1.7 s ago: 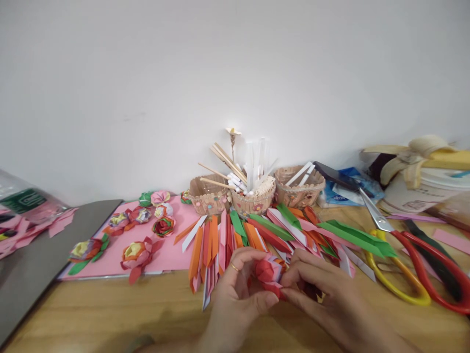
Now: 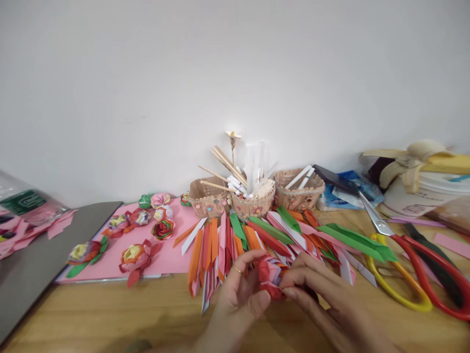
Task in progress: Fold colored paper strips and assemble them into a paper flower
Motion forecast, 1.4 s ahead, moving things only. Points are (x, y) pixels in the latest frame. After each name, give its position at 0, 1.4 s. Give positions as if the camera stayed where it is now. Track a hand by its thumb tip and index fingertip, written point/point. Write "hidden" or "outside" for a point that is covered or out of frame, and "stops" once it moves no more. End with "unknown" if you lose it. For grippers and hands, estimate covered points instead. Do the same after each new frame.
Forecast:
left hand: (269, 291)/(266, 255) (274, 301)/(259, 254)
right hand: (286, 285)/(285, 303) (302, 301)/(279, 291)

